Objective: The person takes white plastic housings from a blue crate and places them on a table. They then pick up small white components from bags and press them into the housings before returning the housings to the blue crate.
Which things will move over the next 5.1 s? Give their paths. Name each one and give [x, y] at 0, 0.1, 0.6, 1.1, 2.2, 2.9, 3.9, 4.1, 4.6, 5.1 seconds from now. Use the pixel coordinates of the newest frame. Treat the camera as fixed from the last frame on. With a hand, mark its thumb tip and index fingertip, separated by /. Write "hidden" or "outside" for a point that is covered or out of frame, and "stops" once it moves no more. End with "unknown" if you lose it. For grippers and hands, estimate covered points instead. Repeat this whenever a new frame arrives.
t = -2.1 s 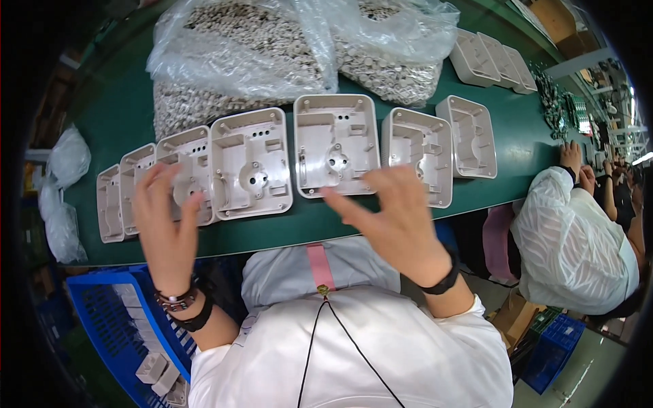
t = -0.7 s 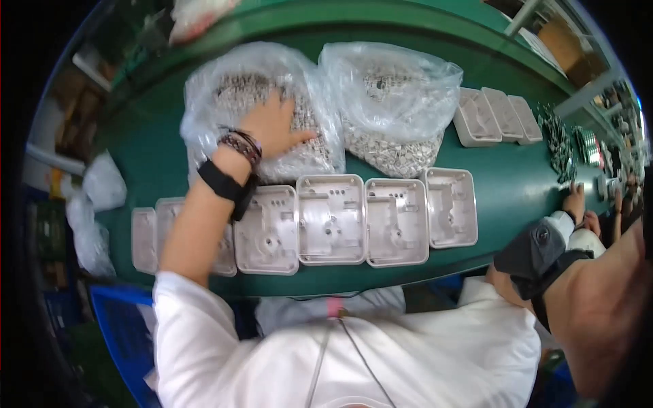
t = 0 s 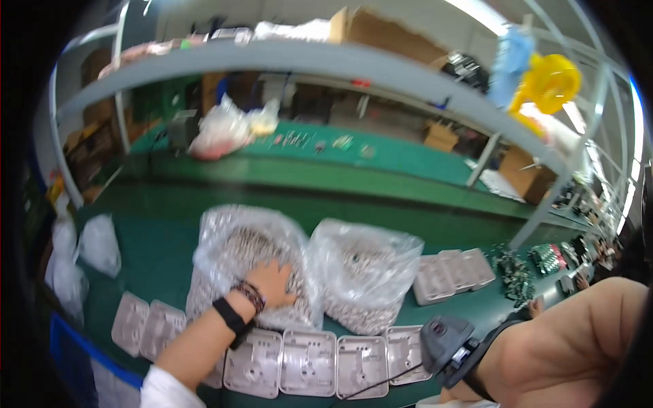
handful of small white plastic button strips: hidden hidden hidden hidden [268, 300] [283, 338] [288, 340] [295, 352] [275, 346] [264, 331]
white plastic three-button strip: hidden hidden hidden hidden hidden hidden [310, 337] [317, 347] [435, 335] hidden
left hand: [295, 299]/[286, 272] [298, 298]/[290, 270] [307, 292]/[302, 267] [312, 276]/[295, 260] [259, 275]/[274, 279] [281, 295]/[296, 310] [305, 344]/[307, 331] [311, 358]/[314, 345] [293, 354]/[289, 345] [280, 334]/[262, 322]
right hand: [500, 395]/[539, 360] outside/[547, 397] outside/[284, 387] [402, 238]/[405, 180] [284, 325]/[276, 307] [299, 336]/[299, 331] [320, 353]/[320, 341] [324, 358]/[328, 343] [443, 339]/[445, 333] [418, 343]/[416, 339]

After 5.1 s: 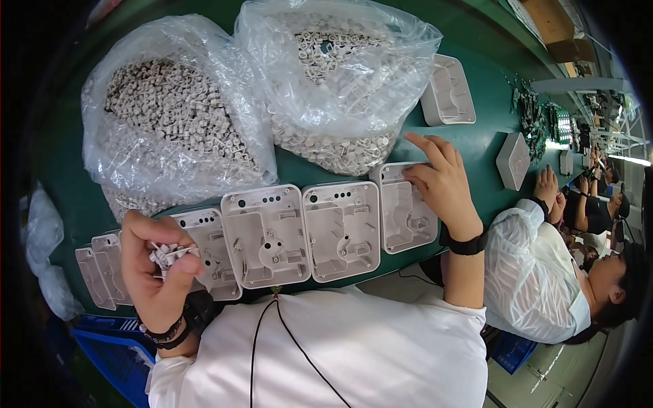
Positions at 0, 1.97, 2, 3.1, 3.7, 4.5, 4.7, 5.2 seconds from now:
handful of small white plastic button strips: [169, 257] [196, 276] [195, 274] [223, 274] [215, 283] [221, 268] [166, 266] [166, 270]
white plastic three-button strip: hidden hidden hidden hidden [246, 284] [246, 263] hidden hidden
left hand: [191, 252]/[165, 235] [227, 286]/[210, 262] [221, 283]/[205, 261] [235, 275]/[223, 251] [230, 295]/[232, 271] [230, 282]/[226, 264] [183, 268]/[175, 256] [180, 268]/[174, 254]
right hand: [415, 178]/[413, 172] [369, 206]/[367, 202] [364, 207]/[363, 203] [275, 278]/[256, 257] [251, 289]/[234, 270] [269, 275]/[260, 272] [294, 208]/[285, 202] [291, 207]/[289, 200]

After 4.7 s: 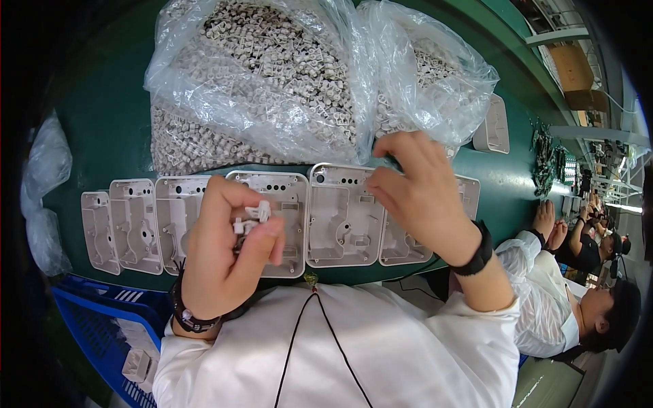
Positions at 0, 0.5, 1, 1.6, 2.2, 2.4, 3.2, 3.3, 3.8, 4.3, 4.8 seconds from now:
handful of small white plastic button strips: [250, 222] [246, 227] [284, 251] hidden hidden hidden hidden hidden hidden [94, 202] [112, 200]
white plastic three-button strip: hidden [261, 217] [323, 236] [317, 194] hidden hidden hidden hidden hidden hidden hidden
white plastic three-button strip: hidden hidden hidden hidden [171, 199] [153, 203] [180, 213] [166, 214] [155, 179] hidden hidden
left hand: [275, 228]/[267, 212] [270, 227]/[264, 211] [323, 256]/[304, 238] [263, 176]/[258, 150] [159, 200]/[171, 183] [147, 218]/[160, 193] [169, 215]/[177, 210] [161, 212]/[173, 216] [127, 162]/[144, 189] [72, 144]/[88, 159] [90, 142]/[110, 152]
right hand: [381, 193]/[380, 185] [366, 194]/[365, 187] [370, 242]/[355, 214] [340, 206]/[345, 201] [292, 194]/[293, 186] [293, 194]/[293, 186] [240, 208]/[211, 196] [200, 223]/[165, 213] [180, 183]/[165, 175] [211, 188]/[214, 184] [212, 187]/[217, 180]

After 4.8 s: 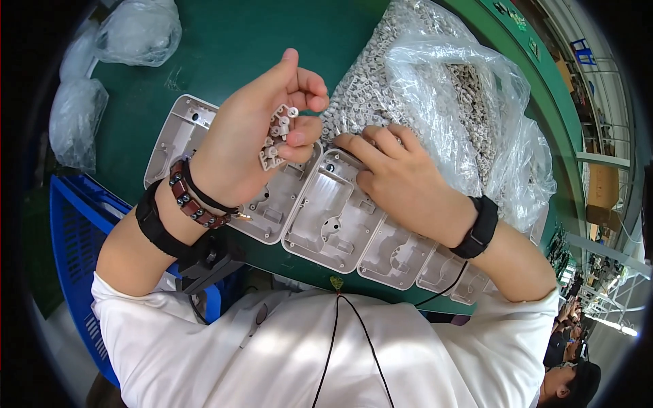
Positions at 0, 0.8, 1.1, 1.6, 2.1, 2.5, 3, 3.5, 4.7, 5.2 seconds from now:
handful of small white plastic button strips: [278, 137] [265, 108] [265, 124] [211, 80] [182, 58] [226, 59] [223, 56] [171, 30] hidden hidden
white plastic three-button strip: hidden hidden [319, 58] [280, 43] hidden hidden hidden hidden hidden hidden
white plastic three-button strip: hidden hidden hidden hidden hidden hidden hidden [247, 103] [246, 3] hidden
left hand: [291, 52]/[317, 87] [261, 40]/[287, 62] [311, 47]/[318, 103] [280, 49]/[273, 82] outside outside/[254, 18] outside/[240, 14] outside/[176, 1] [246, 15]/[255, 18] outside
right hand: [370, 185]/[373, 181] [280, 145]/[267, 121] [331, 63]/[347, 45] [302, 45]/[308, 36] [304, 145]/[302, 140] [321, 141]/[314, 135] [246, 77]/[231, 63] [265, 84]/[254, 73] [266, 6]/outside [220, 105]/[218, 98]

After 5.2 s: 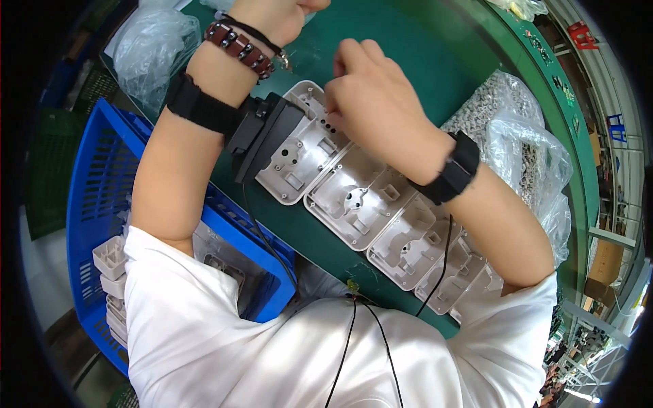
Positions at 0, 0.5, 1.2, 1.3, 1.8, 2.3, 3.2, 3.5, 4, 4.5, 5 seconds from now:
handful of small white plastic button strips: hidden hidden [444, 60] [519, 145] hidden hidden hidden hidden hidden hidden hidden
handful of small white round plastic buttons: hidden hidden hidden hidden [543, 217] [568, 259] [499, 326] hidden hidden hidden hidden
small white round plastic button: hidden hidden hidden hidden hidden hidden hidden [511, 340] [528, 357] [505, 296] [500, 296]
left hand: outside outside [455, 70]/[460, 61] [521, 161]/[524, 155] [544, 226]/[549, 214] [563, 234]/[559, 238] [509, 311]/[509, 323] [508, 348]/[506, 337] [481, 338]/[492, 331] [471, 329]/[480, 321] [469, 331]/[479, 321]
right hand: [339, 106]/[341, 99] [342, 118]/[337, 110] [549, 232]/[551, 230] [542, 229]/[544, 226] [542, 214]/[541, 209] [593, 245]/[586, 242] [514, 341]/[524, 325] [522, 342]/[520, 324] [519, 358]/[527, 361] [504, 300]/[508, 300] [502, 304]/[504, 301]

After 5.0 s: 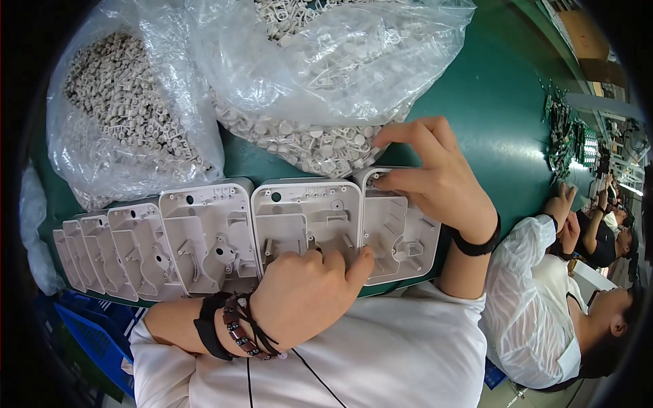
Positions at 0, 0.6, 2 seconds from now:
right hand: [400, 189]/[392, 182] [417, 195]/[392, 186] [397, 192]/[389, 181]

